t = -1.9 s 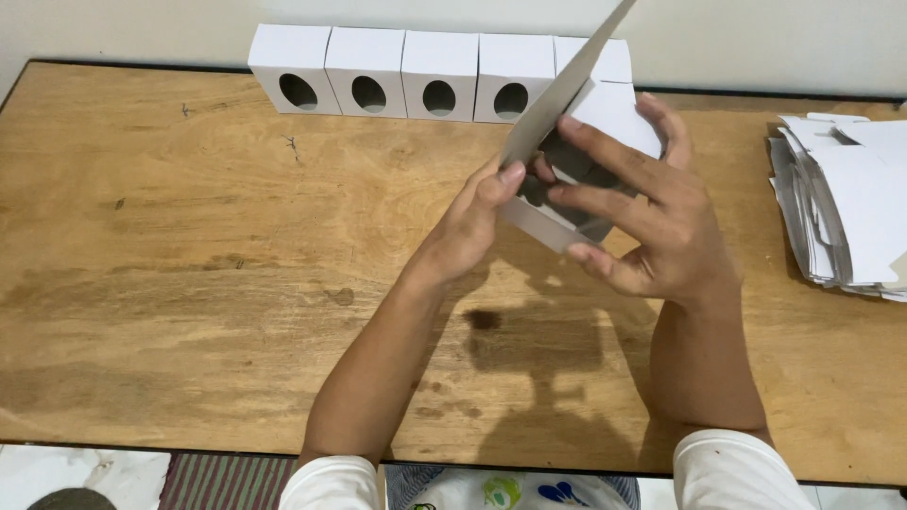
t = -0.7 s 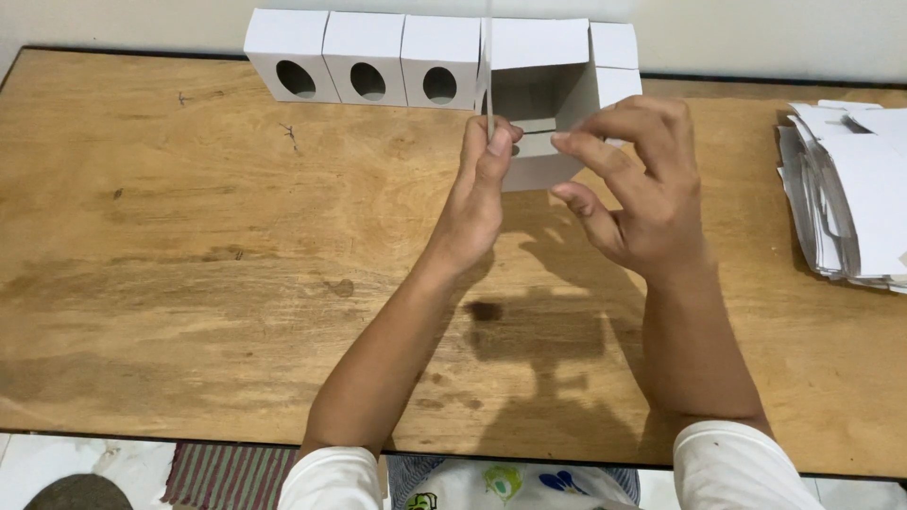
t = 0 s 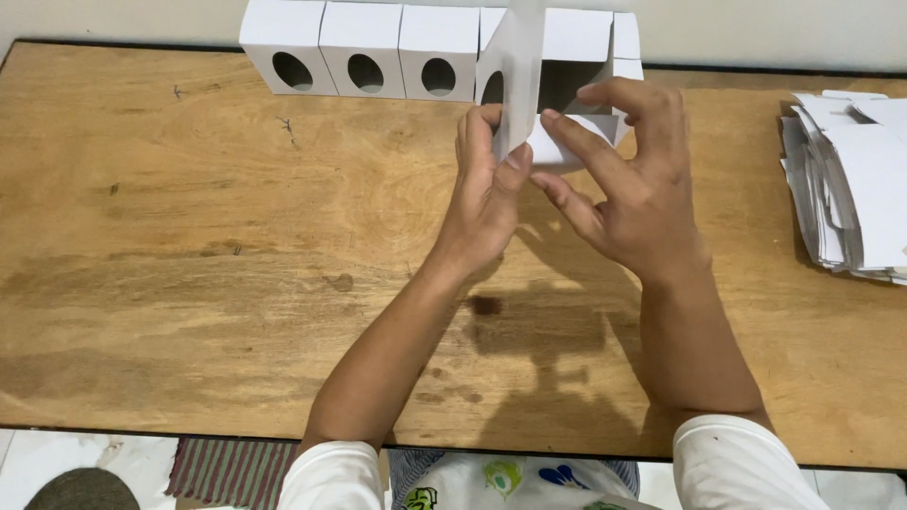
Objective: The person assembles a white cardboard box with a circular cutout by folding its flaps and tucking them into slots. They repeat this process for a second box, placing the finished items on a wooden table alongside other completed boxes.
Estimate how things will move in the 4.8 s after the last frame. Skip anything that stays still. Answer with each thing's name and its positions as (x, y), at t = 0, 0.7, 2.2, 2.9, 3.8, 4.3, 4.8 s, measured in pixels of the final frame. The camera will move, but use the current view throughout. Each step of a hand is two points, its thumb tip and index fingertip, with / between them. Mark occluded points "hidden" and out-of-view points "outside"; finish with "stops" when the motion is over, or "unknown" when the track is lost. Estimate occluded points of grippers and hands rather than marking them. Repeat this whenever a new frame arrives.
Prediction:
white cardboard box with oval cutout: (550, 96) (559, 107) (558, 107) (558, 108) (577, 117) (568, 110) (549, 104)
left hand: (525, 146)/(525, 130) (555, 170)/(517, 92) (545, 174)/(488, 93) (550, 173)/(490, 94) (569, 186)/(512, 106) (565, 179)/(504, 100) (557, 170)/(490, 97)
right hand: (533, 172)/(547, 115) (570, 153)/(589, 150) (589, 161)/(598, 162) (573, 158)/(587, 157) (569, 171)/(588, 172) (564, 159)/(582, 169) (570, 153)/(581, 155)

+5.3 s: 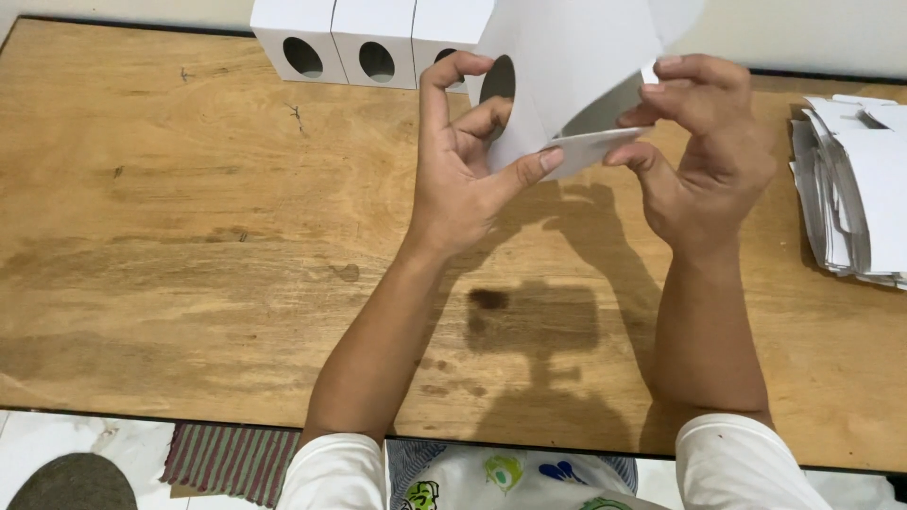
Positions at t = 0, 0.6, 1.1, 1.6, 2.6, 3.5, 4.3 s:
white cardboard box with oval cutout: (560, 92) (564, 89) (578, 98) (600, 116) (622, 131) (632, 143) (620, 152)
left hand: (559, 155)/(487, 71) (561, 157)/(493, 73) (564, 164)/(510, 79) (590, 182)/(545, 95) (605, 198)/(562, 97) (619, 241)/(578, 115) (559, 228)/(492, 41)
right hand: (607, 145)/(642, 97) (649, 119)/(648, 114) (625, 137)/(627, 142) (606, 162)/(612, 166) (595, 193)/(607, 144) (593, 187)/(633, 164) (811, 197)/(756, 88)

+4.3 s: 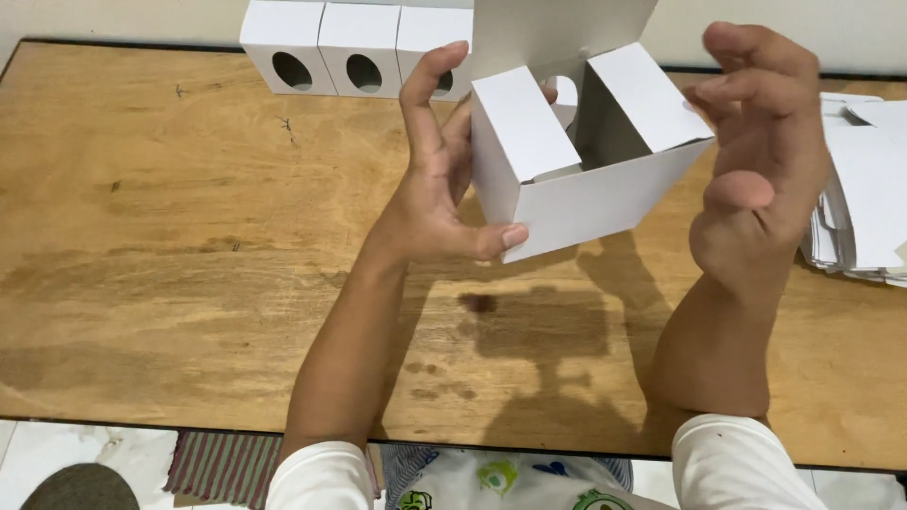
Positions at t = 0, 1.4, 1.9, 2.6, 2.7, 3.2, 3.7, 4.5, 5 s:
white cardboard box with oval cutout: (581, 153) (565, 248) (563, 252) (561, 230) (560, 220) (554, 202) (561, 179) (506, 152) (525, 140)
left hand: (527, 228)/(453, 49) (476, 298)/(521, 188) (474, 298)/(519, 195) (473, 289)/(511, 172) (472, 285)/(509, 167) (474, 267)/(463, 116) (473, 253)/(459, 74) (461, 217)/(428, 80) (489, 227)/(453, 104)
right hand: (752, 192)/(709, 88) (681, 245)/(589, 198) (677, 261)/(593, 175) (688, 225)/(635, 162) (689, 216)/(647, 154) (684, 284)/(668, 147) (631, 257)/(788, 112) (615, 291)/(567, 225) (598, 201)/(619, 134)

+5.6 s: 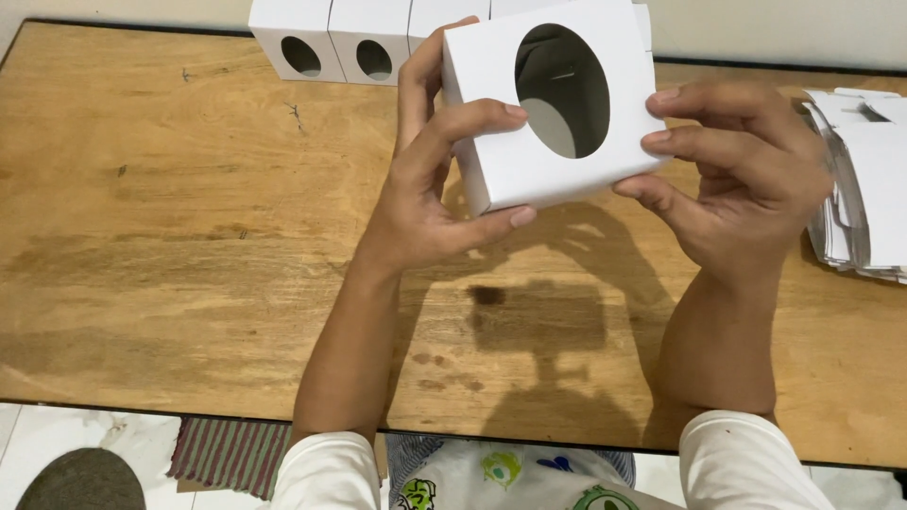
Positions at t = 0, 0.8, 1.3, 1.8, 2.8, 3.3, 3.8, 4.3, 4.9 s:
white cardboard box with oval cutout: (550, 106) (555, 105) (564, 105) (573, 113) (576, 113) (577, 117) (572, 123) (564, 123) (544, 116)
left hand: (534, 204)/(518, 122) (541, 201)/(524, 125) (555, 202)/(540, 123) (564, 207)/(549, 128) (576, 198)/(561, 129) (580, 196)/(570, 125) (579, 194)/(578, 117) (565, 194)/(568, 111) (523, 178)/(500, 76)
right hand: (619, 188)/(655, 141) (644, 166)/(651, 153) (646, 166)/(646, 160) (620, 190)/(623, 177) (608, 191)/(602, 178) (592, 173)/(584, 180) (601, 166)/(572, 197) (567, 186)/(558, 190) (642, 141)/(645, 122)

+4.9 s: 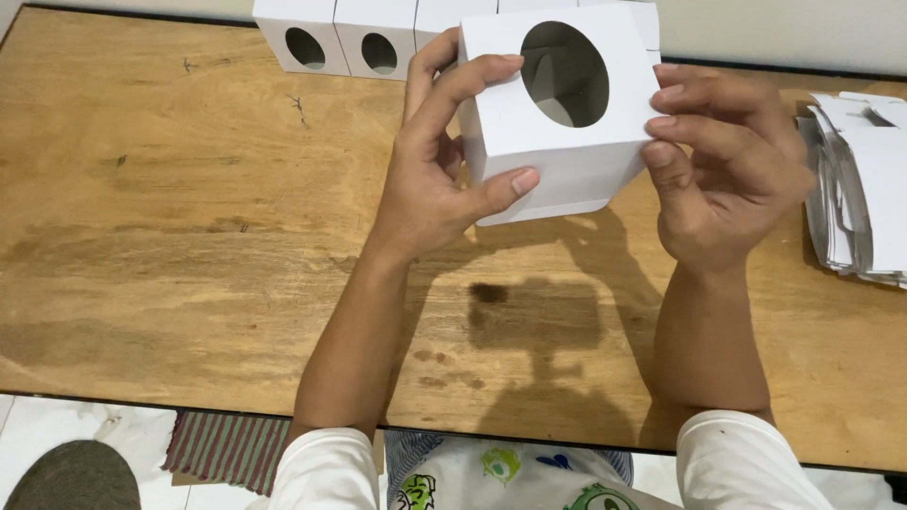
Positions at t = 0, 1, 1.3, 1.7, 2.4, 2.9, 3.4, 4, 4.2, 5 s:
white cardboard box with oval cutout: (557, 113) (567, 132) (579, 125) (575, 120) (579, 136) (577, 149) (572, 141) (579, 148) (578, 145) (565, 140)
left hand: (534, 176)/(514, 72) (463, 113)/(502, 66) (501, 193)/(487, 59) (551, 207)/(501, 45) (535, 156)/(520, 60) (537, 195)/(530, 122) (530, 185)/(541, 151) (551, 196)/(570, 168) (556, 202)/(569, 162) (555, 183)/(550, 141)
right hand: (657, 141)/(659, 122) (616, 224)/(657, 72) (649, 207)/(680, 53) (673, 180)/(656, 44) (668, 174)/(638, 84) (662, 229)/(644, 132) (650, 233)/(638, 150) (637, 220)/(630, 169) (635, 224)/(629, 164) (624, 198)/(625, 145)

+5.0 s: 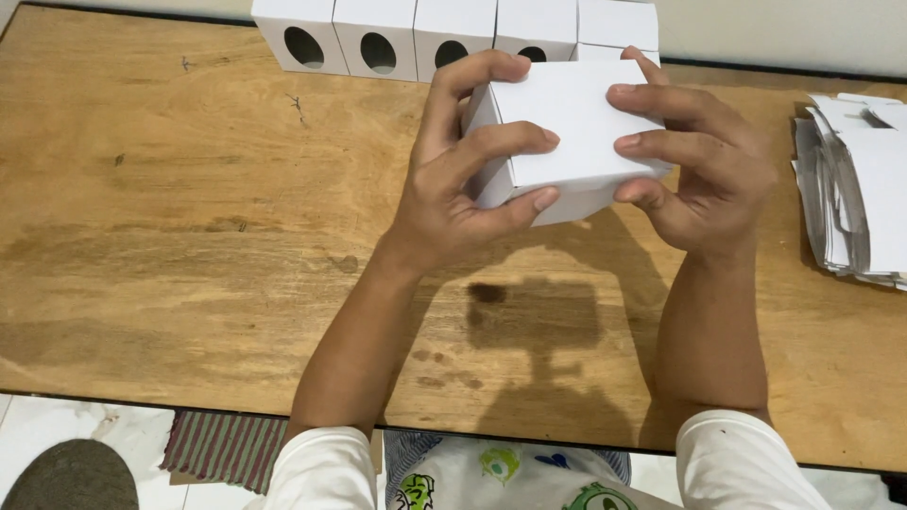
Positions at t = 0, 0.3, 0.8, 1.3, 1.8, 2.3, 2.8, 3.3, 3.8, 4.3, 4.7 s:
left hand: (554, 182)/(548, 141) (545, 178)/(541, 140) (550, 176)/(542, 143) (561, 181)/(553, 146) (578, 187)/(571, 159) (578, 183)/(566, 149) (573, 178)/(548, 139) (568, 179)/(549, 137) (551, 172)/(524, 117) (545, 169)/(519, 111) (536, 160)/(510, 106)
right hand: (623, 198)/(623, 144) (639, 168)/(640, 141) (632, 155)/(636, 148) (618, 173)/(621, 158) (598, 173)/(600, 178) (574, 189)/(581, 174) (578, 170)/(563, 178) (556, 188)/(563, 169) (613, 152)/(623, 139) (657, 147)/(630, 146) (664, 137)/(679, 137)

